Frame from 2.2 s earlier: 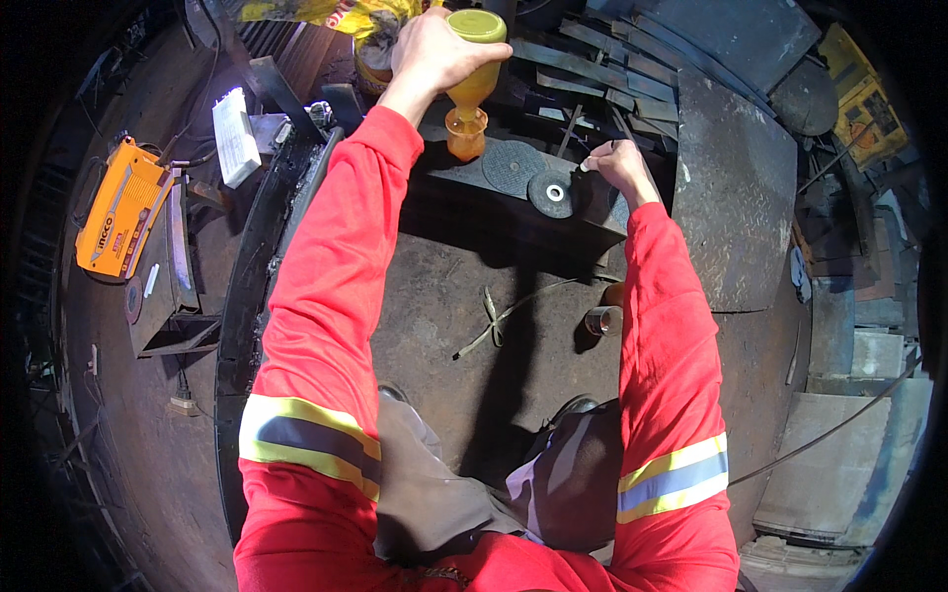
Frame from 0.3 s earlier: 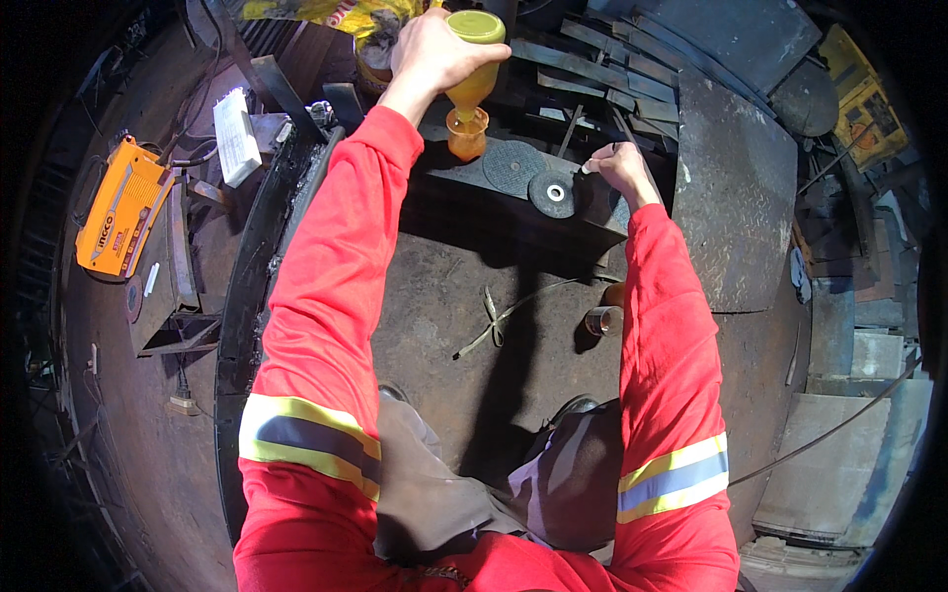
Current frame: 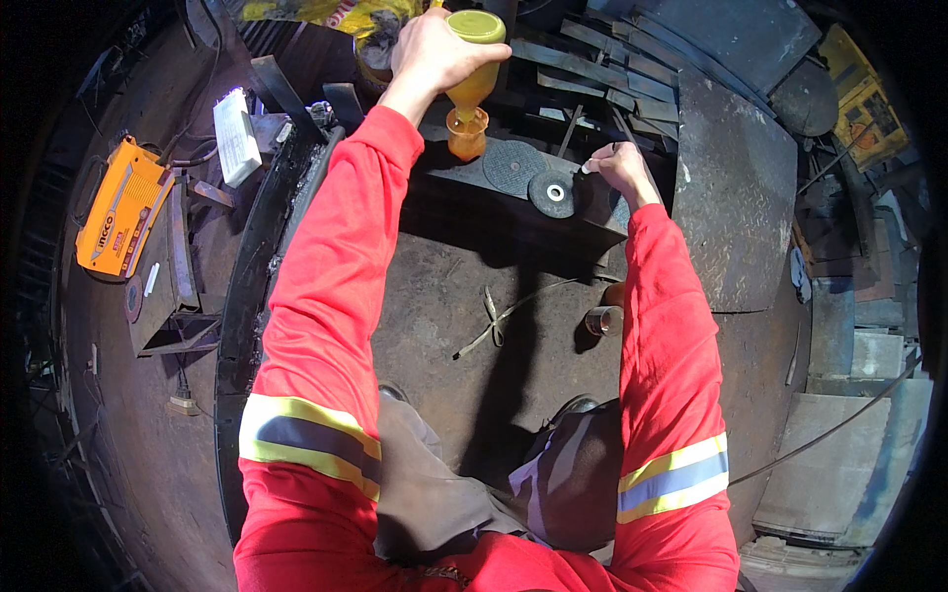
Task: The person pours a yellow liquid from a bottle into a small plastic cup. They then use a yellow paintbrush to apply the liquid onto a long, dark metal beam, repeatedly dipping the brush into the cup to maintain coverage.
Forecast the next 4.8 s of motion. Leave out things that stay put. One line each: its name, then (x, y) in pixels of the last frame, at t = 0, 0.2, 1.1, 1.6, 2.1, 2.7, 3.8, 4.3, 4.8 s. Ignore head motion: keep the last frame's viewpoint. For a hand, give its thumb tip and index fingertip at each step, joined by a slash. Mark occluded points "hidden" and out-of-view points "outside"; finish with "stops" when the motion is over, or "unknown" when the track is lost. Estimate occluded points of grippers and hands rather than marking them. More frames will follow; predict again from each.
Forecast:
bottle of yellow liquid: (474, 63) (475, 63) (470, 63) (461, 58) (459, 55) (462, 45) (460, 29) (459, 67) (457, 74)
yellow paintbrush: hidden hidden (432, 3) outside hidden hidden hidden (408, 3) (391, 30)

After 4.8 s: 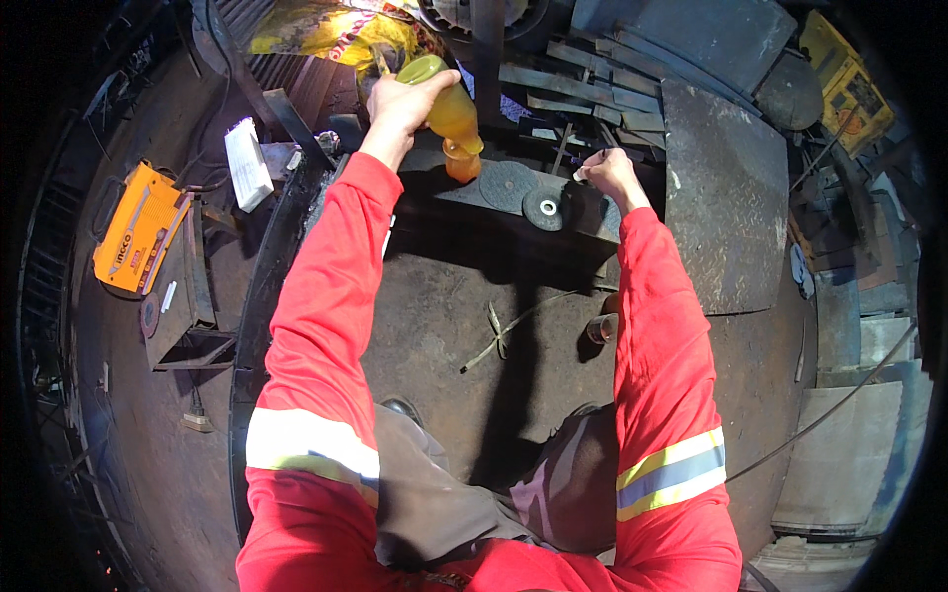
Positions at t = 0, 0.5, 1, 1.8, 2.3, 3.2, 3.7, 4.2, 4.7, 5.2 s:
bottle of yellow liquid: (444, 102) (404, 87) (362, 43) (391, 32) (383, 62) (421, 186) (430, 194) (425, 206) (393, 123) outside
small white bottle stopper: (581, 173) (566, 150) (543, 120) (494, 56) (522, 53) (573, 61) (573, 63) (572, 64) (581, 63) (589, 58)
yellow paintbrush: (382, 64) (325, 85) hidden hidden hidden (352, 210) (361, 204) (346, 216) (310, 163) hidden
left hand: (453, 75)/(423, 77) (388, 48)/(378, 70) (308, 24)/(323, 36) (330, 12)/(346, 21) (334, 43)/(350, 55) (418, 199)/(390, 202) (443, 208)/(396, 211) (437, 221)/(388, 224) (404, 166)/(361, 151) outside
right hand: (576, 173)/(585, 166) (564, 151)/(572, 146) (545, 119)/(547, 116) (505, 62)/(500, 55) (532, 61)/(532, 55) (579, 67)/(577, 64) (579, 66)/(577, 67) (576, 69)/(575, 68) (589, 70)/(585, 68) (595, 65)/(591, 60)

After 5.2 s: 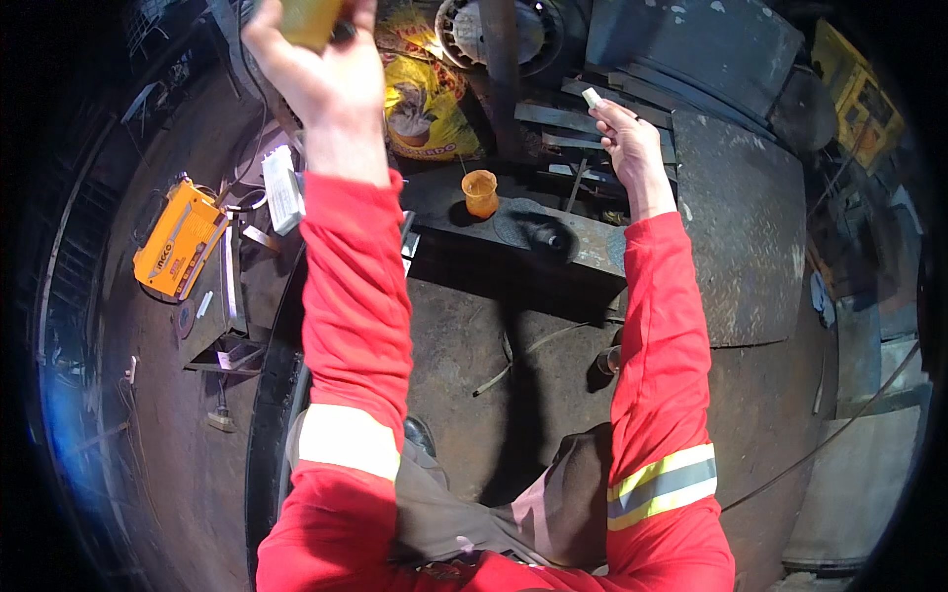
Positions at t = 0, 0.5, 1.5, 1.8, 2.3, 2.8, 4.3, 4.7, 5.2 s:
bottle of yellow liquid: (311, 18) (387, 41) (450, 138) (449, 146) (454, 161) (439, 158) (485, 153) (519, 138) (599, 140)
small white bottle stopper: (592, 98) (590, 79) (513, 74) (516, 77) (534, 109) (511, 99) (523, 75) (549, 68) (634, 84)
yellow paintbrush: hidden hidden hidden hidden (421, 138) (405, 137) hidden (478, 148) (382, 92)
left hand: (258, 13)/outside (343, 87)/(375, 60) (400, 179)/(440, 156) (396, 184)/(430, 160) (393, 190)/(419, 164) (380, 188)/(406, 164) (437, 184)/(482, 161) (470, 182)/(518, 153) (444, 112)/(428, 108)
right hand: (597, 105)/(596, 100) (601, 86)/(595, 80) (521, 81)/(522, 77) (527, 82)/(526, 78) (546, 110)/(547, 99) (524, 99)/(524, 91) (514, 128)/(551, 143) (496, 176)/(534, 171) (580, 164)/(610, 150)

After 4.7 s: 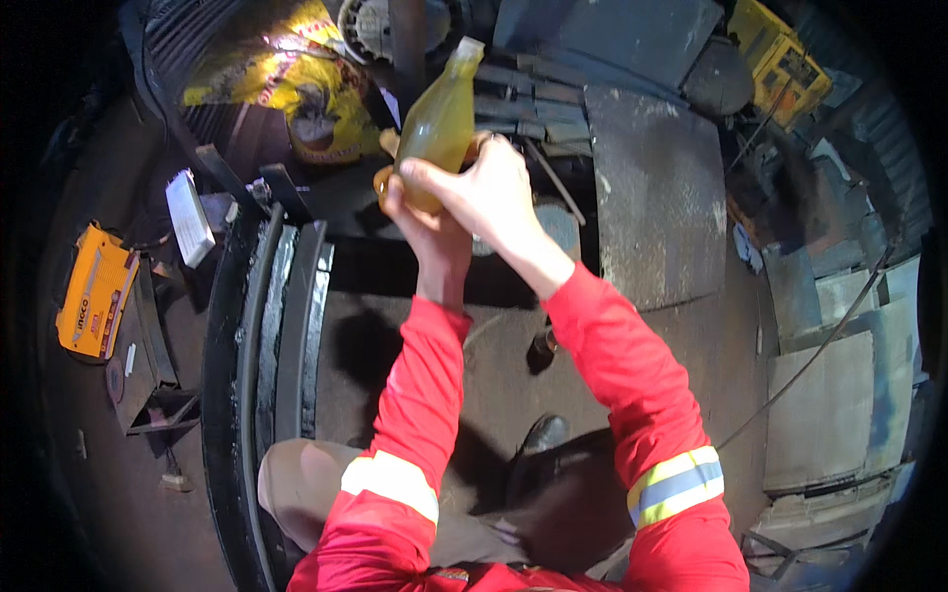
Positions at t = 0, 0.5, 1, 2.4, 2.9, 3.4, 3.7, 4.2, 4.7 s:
bottle of yellow liquid: (438, 127) (516, 122) (505, 179) (509, 179) stops
small orange plastic cup: (384, 185) (384, 185) (393, 191) (349, 142) (312, 143) (325, 143) (339, 119) (394, 96) (455, 83)
small white bottle stopper: (470, 50) (553, 63) (512, 138) (524, 141) stops
yellow paintbrush: (391, 144) (286, 94) (364, 134) (311, 75) (276, 55) (291, 61) (286, 46) (320, 34) (288, 1)
left hand: (386, 181)/(434, 145) (353, 109)/(334, 106) (384, 208)/(364, 157) (335, 144)/(310, 128) (298, 138)/(276, 125) (316, 132)/(294, 127) (343, 104)/(314, 103) (410, 87)/(353, 93) (251, 216)/(331, 30)
right hand: (415, 171)/(453, 162) (499, 149)/(527, 132) (497, 206)/(520, 180) (495, 203)/(519, 179) (497, 208)/(525, 182) (504, 226)/(521, 209) (339, 185)/(385, 117) (373, 127)/(420, 89) (427, 116)/(472, 91)

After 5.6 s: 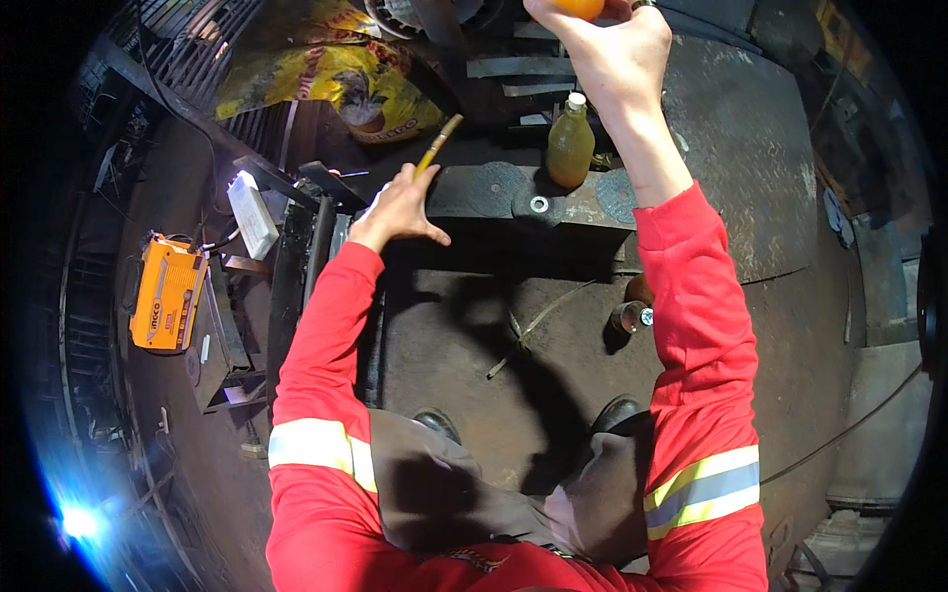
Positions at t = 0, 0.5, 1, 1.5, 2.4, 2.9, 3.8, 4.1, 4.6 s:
small orange plastic cup: (578, 7) (536, 2) outside (440, 1) (442, 138) (435, 215) (267, 372) (216, 413) (284, 416)
yellow paintbrush: (436, 147) (471, 148) (386, 71) (195, 359) (202, 468) (222, 551) (314, 554) (333, 544) (335, 549)
left hand: (442, 239)/(434, 165) (454, 229)/(463, 165) (433, 153)/(401, 94) (272, 371)/(220, 362) (260, 460)/(235, 463) (253, 548)/(226, 557) (331, 558)/(325, 558) (334, 548)/(336, 554) (336, 550)/(333, 553)
right hand: outside (516, 8)/outside (515, 8)/outside (423, 49)/(453, 1) (438, 206)/(448, 125) (449, 271)/(433, 201) (289, 408)/(264, 353) (234, 439)/(216, 397) (307, 440)/(279, 405)

